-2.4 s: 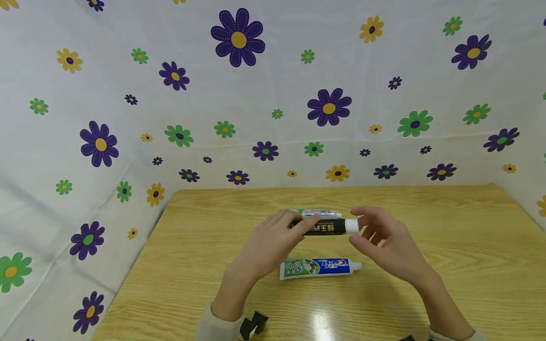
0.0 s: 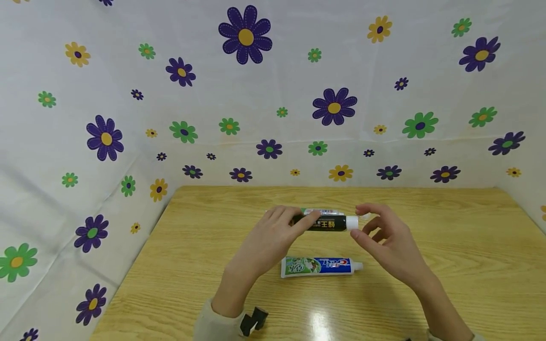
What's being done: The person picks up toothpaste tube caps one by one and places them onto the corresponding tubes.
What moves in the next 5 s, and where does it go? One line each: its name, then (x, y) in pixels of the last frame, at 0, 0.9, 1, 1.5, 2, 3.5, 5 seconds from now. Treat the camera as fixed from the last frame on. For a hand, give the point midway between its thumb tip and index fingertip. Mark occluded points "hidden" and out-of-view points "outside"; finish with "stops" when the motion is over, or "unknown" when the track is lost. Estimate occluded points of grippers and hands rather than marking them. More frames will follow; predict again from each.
white toothpaste cap: (353, 223) (354, 222) (354, 222) (354, 224) (354, 225) (358, 226) (375, 220)
left hand: (299, 219) (300, 219) (300, 219) (300, 221) (299, 221) (305, 227) (290, 229)
right hand: (342, 218) (341, 222) (341, 221) (341, 217) (341, 223) (341, 225) (354, 216)

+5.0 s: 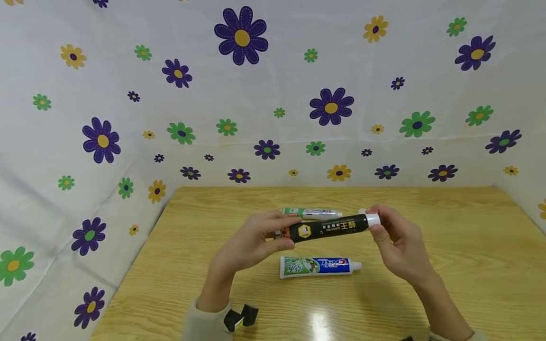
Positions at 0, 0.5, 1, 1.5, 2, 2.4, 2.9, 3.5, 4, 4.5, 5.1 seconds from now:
black toothpaste tube: (322, 228) (321, 221) (318, 217) (318, 218) (317, 228) (316, 234) stops
white toothpaste cap: (373, 220) (367, 216) (363, 214) (360, 216) (354, 228) (352, 234) (350, 236) stops
left hand: (288, 230) (287, 220) (284, 214) (283, 214) (284, 220) (287, 224) (286, 225) stops
right hand: (351, 216) (348, 214) (346, 210) (344, 211) (340, 226) (334, 233) (335, 233) (335, 232) (335, 233) (336, 231) (342, 231)

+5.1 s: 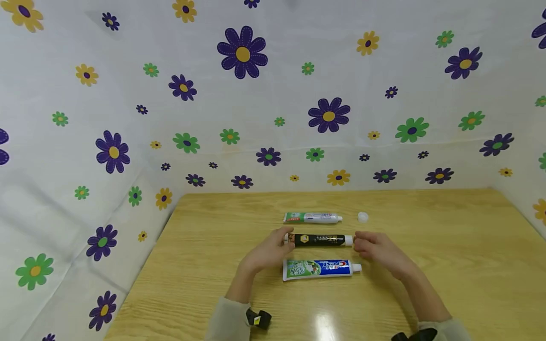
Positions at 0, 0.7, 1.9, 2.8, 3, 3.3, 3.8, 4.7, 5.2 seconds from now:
white toothpaste cap: (363, 217) (363, 217) (362, 217) (363, 214) (359, 215) (356, 216) (355, 220) (352, 226) (348, 229)
left hand: (285, 230) (286, 210) (315, 214) (305, 205) (302, 208) (302, 210) (301, 212) (309, 225) (311, 226)
right hand: (341, 233) (355, 215) (346, 214) (345, 212) (343, 213) (340, 215) (338, 217) (334, 225) (331, 227)

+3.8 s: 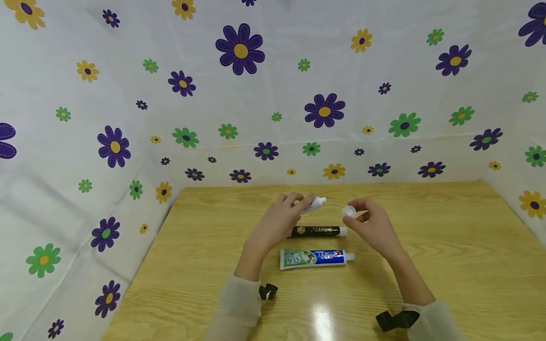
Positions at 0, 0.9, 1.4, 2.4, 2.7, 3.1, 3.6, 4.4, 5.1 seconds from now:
silver and green toothpaste tube: (301, 208) (305, 218) stops
white toothpaste cap: (349, 212) (346, 218) (342, 220) stops
left hand: (298, 205) (305, 217) stops
right hand: (333, 210) (329, 217) (326, 219) (329, 220) stops

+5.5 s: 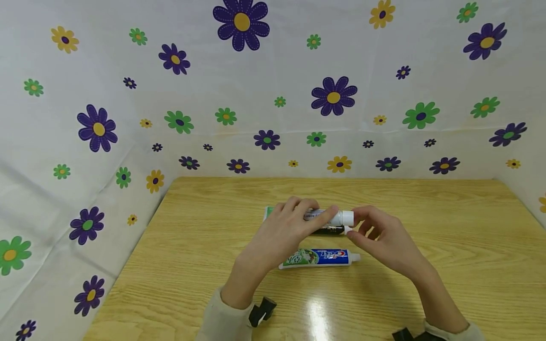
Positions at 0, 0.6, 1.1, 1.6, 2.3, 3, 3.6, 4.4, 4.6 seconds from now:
right hand: (335, 222) (336, 222) (341, 213) (336, 221) (335, 221) (339, 212) (336, 219) stops

